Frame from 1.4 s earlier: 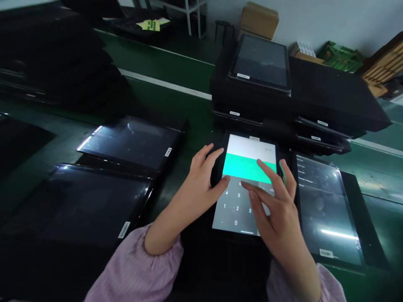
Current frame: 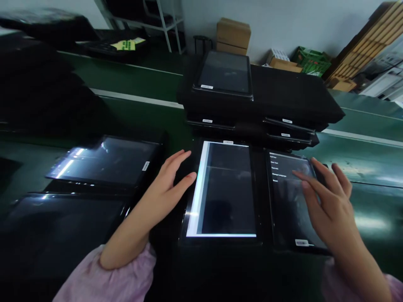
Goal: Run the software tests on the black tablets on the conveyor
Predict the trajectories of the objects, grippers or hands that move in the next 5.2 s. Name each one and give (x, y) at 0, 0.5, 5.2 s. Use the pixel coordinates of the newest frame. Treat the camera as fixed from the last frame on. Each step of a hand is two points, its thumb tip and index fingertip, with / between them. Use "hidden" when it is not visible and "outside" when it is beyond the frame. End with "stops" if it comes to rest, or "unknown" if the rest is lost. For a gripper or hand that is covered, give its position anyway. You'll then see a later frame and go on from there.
left hand: (194, 170)/(191, 153) (201, 147)/(197, 136) outside
right hand: (301, 184)/(289, 174) (307, 175)/(292, 164) unknown

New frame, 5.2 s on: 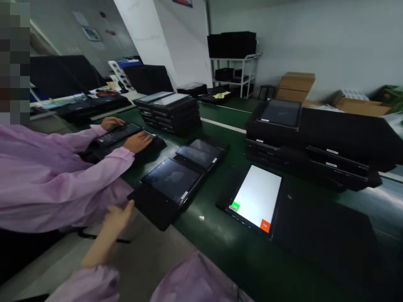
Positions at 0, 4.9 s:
left hand: (148, 188)/(137, 190) (253, 180)/(250, 168)

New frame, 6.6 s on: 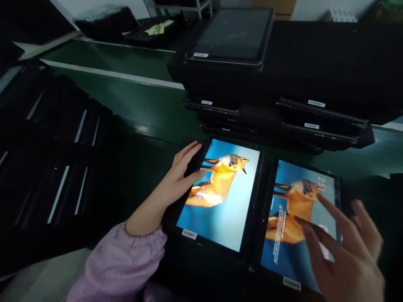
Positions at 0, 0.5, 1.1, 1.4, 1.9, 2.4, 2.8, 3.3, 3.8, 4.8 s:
right hand: (301, 229)/(293, 218) (305, 234)/(291, 221) (306, 236)/(293, 232) (315, 233)/(303, 230) (321, 231)/(312, 224) (280, 222)/(274, 209) (345, 232)/(324, 226) (274, 220)/(269, 205) (285, 219)/(278, 209) (332, 235)/(309, 221)

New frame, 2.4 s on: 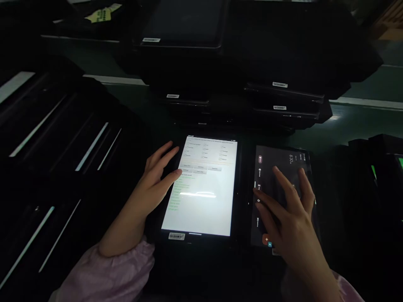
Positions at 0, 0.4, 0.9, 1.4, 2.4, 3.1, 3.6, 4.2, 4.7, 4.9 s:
right hand: (262, 203)/(257, 193) (315, 197)/(299, 197) (257, 202)/(251, 190) (267, 199)/(260, 192) (306, 203)/(288, 196) (312, 203)/(292, 204) (311, 200)/(293, 201) (318, 200)/(300, 207) (330, 199)/(312, 203) (329, 200)/(312, 206)

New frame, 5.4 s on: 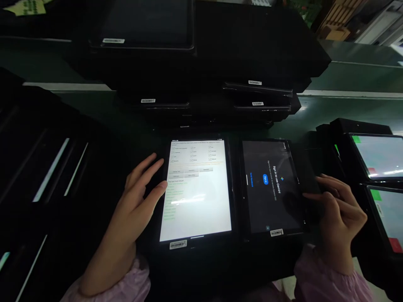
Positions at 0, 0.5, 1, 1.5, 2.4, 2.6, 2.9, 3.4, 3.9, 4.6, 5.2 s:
left hand: (163, 178)/(165, 161) (158, 186)/(163, 167) (159, 187)/(165, 168) (162, 185)/(167, 167) (160, 185)/(166, 167) (160, 185)/(166, 167) (160, 184)/(164, 167) (154, 182)/(158, 166) (157, 181)/(161, 165) (159, 180)/(163, 166) (159, 182)/(166, 166)
right hand: (319, 191)/(304, 191) (257, 196)/(247, 185) (282, 198)/(270, 196) (262, 183)/(255, 171) (282, 167)/(271, 157) (299, 173)/(285, 167) (311, 188)/(295, 183) (316, 202)/(304, 193) (309, 197)/(296, 192) (279, 171)/(288, 157) (285, 185)/(291, 177)

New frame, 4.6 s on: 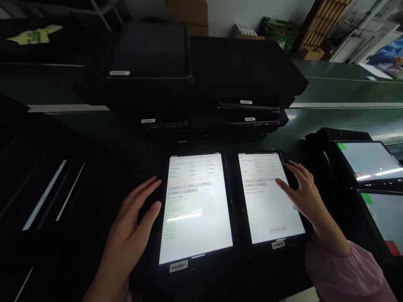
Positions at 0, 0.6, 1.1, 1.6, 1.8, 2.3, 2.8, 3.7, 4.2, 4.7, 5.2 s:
black tablet with white barcode label: (269, 197) (269, 197) (274, 200) (257, 105) (247, 48) (224, 68) stops
left hand: (158, 197)/(162, 182) (158, 199)/(165, 182) (151, 201)/(164, 183) (150, 201)/(164, 183) (141, 205)/(159, 186) (142, 209)/(156, 190) (145, 211)/(156, 190) stops
right hand: (275, 180)/(282, 166) (282, 194)/(287, 185) (306, 205)/(300, 184) unknown

